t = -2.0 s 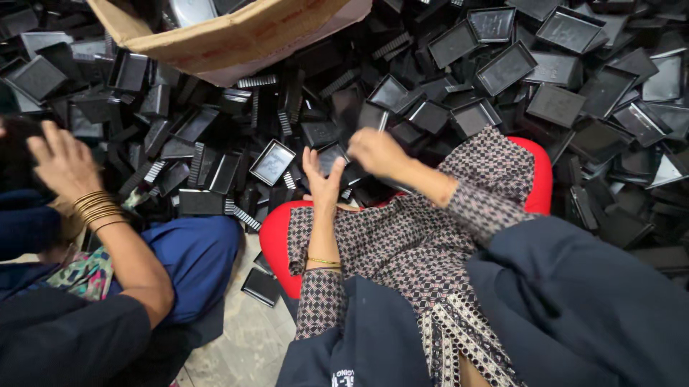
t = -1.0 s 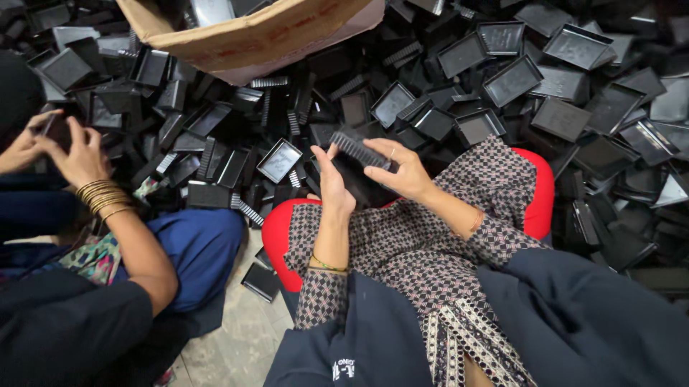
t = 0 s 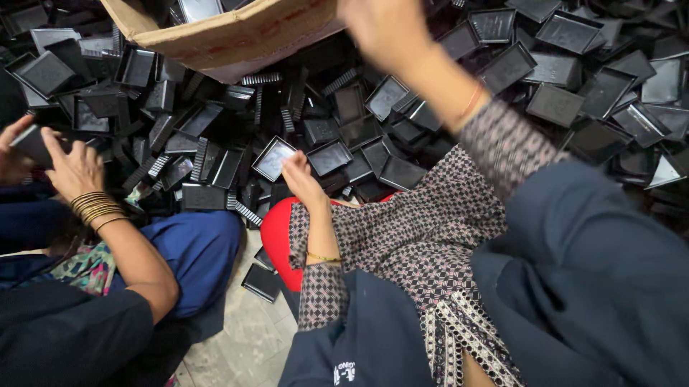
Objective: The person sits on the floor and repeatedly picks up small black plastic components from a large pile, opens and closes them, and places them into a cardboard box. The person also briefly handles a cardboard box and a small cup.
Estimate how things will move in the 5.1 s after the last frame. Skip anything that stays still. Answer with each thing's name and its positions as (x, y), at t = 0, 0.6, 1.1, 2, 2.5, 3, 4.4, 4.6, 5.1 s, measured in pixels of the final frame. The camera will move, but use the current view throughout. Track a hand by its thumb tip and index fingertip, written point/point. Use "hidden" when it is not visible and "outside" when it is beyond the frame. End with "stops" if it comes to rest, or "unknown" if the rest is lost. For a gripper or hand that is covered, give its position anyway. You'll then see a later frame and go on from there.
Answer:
black plastic case tray: hidden hidden (359, 141) (300, 160) (298, 171) (304, 172) (356, 169) (349, 173) (352, 163)
ribbed black plastic case half: hidden hidden hidden hidden hidden (408, 38) (375, 146) (363, 161) (361, 163)
left hand: (276, 154)/(293, 145) (307, 148)/(329, 149) (318, 148)/(334, 143) (281, 165)/(301, 150) (267, 162)/(283, 151) (279, 151)/(289, 146) (329, 142)/(346, 130) (312, 144)/(343, 129) (354, 152)/(337, 126)
right hand: (348, 77)/(350, 67) (354, 172)/(342, 158) (370, 138)/(367, 123) (402, 67)/(407, 47) (378, 185)/(361, 181) (406, 68)/(423, 42) (373, 164)/(375, 133) (368, 176)/(366, 149) (370, 172)/(363, 151)

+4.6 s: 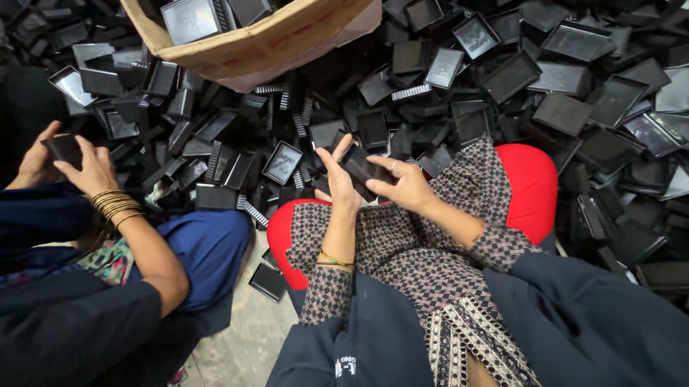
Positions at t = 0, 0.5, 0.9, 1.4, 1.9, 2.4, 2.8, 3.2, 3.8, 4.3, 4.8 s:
white and brown cardboard box: (253, 34) (253, 34) (253, 34) (253, 34) (253, 34) (253, 34) (253, 34) (253, 34) (253, 34) (253, 34) outside
black plastic case tray: hidden hidden hidden hidden (329, 179) (355, 179) (340, 180) (346, 166) (351, 155) hidden hidden
ribbed black plastic case half: hidden hidden hidden hidden (386, 170) (362, 170) (350, 165) (351, 162) (357, 154) hidden hidden
left hand: (320, 151)/(350, 137) (358, 160)/(343, 134) (294, 160)/(293, 150) (331, 161)/(323, 153) (322, 161)/(312, 156) (349, 152)/(353, 150) (302, 155)/(326, 132) (301, 159)/(329, 132) (352, 151)/(332, 138) (295, 59)/(260, 38) (285, 23)/(245, 11)
right hand: (372, 183)/(371, 156) (373, 178)/(368, 158) (334, 53)/(341, 45) (364, 180)/(366, 177) (376, 186)/(376, 183) (363, 188)/(359, 159) (364, 187)/(359, 161) (358, 196)/(359, 161) (371, 167)/(367, 153) outside (353, 65)/(331, 80)

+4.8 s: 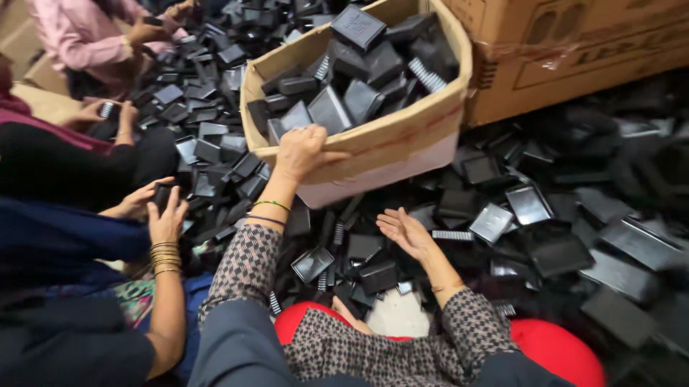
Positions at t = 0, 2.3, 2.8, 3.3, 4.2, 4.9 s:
white and brown cardboard box: (355, 102) outside hidden hidden (342, 47) (319, 38)
large brown printed carton: (571, 54) (571, 54) (571, 54) (571, 54) (571, 54) outside

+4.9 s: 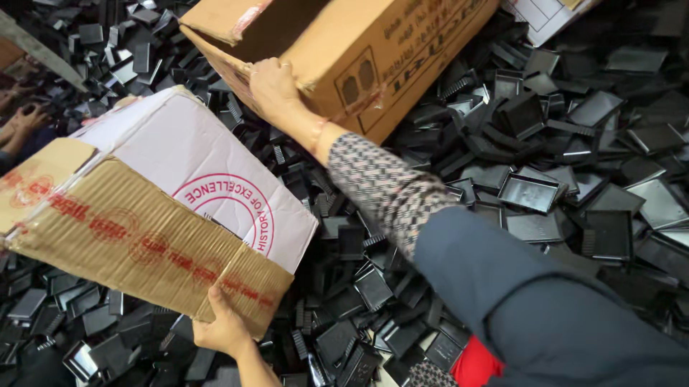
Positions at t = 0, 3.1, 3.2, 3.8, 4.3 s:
white and brown cardboard box: (162, 210) (104, 221) (152, 210) (318, 225) (296, 186)
large brown printed carton: (344, 59) (392, 128) stops
left hand: (214, 285)/(204, 292) (60, 190)/(4, 205) (114, 206)/(83, 216) (247, 288)/(216, 263) (139, 261)/(87, 239)
right hand: (253, 84)/(251, 64) (189, 205)/(182, 203) (214, 211)/(206, 200) (395, 287)/(392, 263) (386, 178)/(378, 155)

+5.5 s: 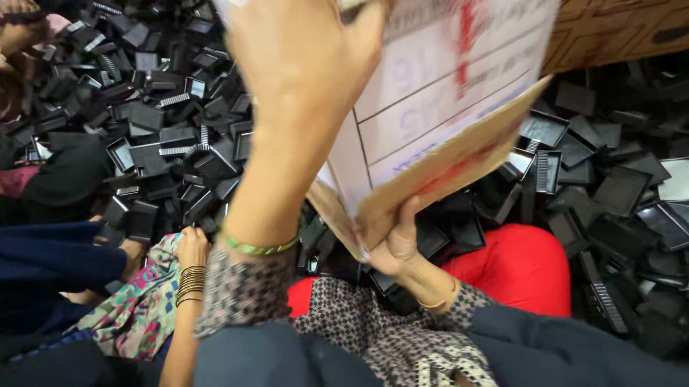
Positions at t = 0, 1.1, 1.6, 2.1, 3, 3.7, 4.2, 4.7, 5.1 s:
white and brown cardboard box: (431, 113) (376, 98) (330, 6) (328, 10) (306, 42) (312, 34) (296, 23) (270, 101) (270, 101)
left hand: (303, 88)/(297, 88) (357, 13)/(340, 34) unknown
right hand: (420, 194)/(367, 180) (413, 163)/(392, 163) (397, 30)/outside (283, 113)/(282, 88) (346, 119)/(340, 111) (401, 91)/(391, 85) (390, 77)/(386, 74) (414, 131)/(405, 106) (459, 331)/(463, 317)

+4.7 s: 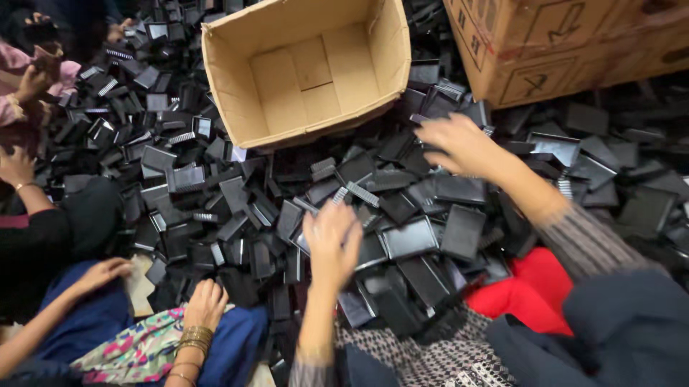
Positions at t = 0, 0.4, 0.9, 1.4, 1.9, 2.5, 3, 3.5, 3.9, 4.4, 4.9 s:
black plastic case tray: hidden hidden hidden (386, 313) (371, 329) (384, 295) (387, 291) (360, 296) hidden hidden hidden
ribbed black plastic case half: hidden hidden hidden hidden (431, 272) (387, 260) (400, 256) (390, 288) hidden hidden hidden
shallow black plastic tray: hidden outside outside outside outside outside outside outside outside (297, 379) (327, 371)
left hand: (360, 228)/(351, 211) outside/(446, 378) (429, 341)/(420, 339) (399, 322)/(351, 297) (359, 297)/(365, 290) (336, 261)/(365, 241) (338, 258)/(373, 238) (337, 265)/(373, 249) (297, 366)/(281, 362) (313, 372)/outside (338, 370)/(326, 360)
right hand: (431, 161)/(421, 137) (493, 365)/(495, 349) (432, 264)/(439, 259) (411, 329)/(411, 319) (437, 292)/(428, 265) (397, 283)/(391, 250) (413, 289)/(409, 256) (427, 313)/(419, 281) (362, 296)/(339, 282) (309, 363)/(290, 358) (330, 343)/(299, 349)

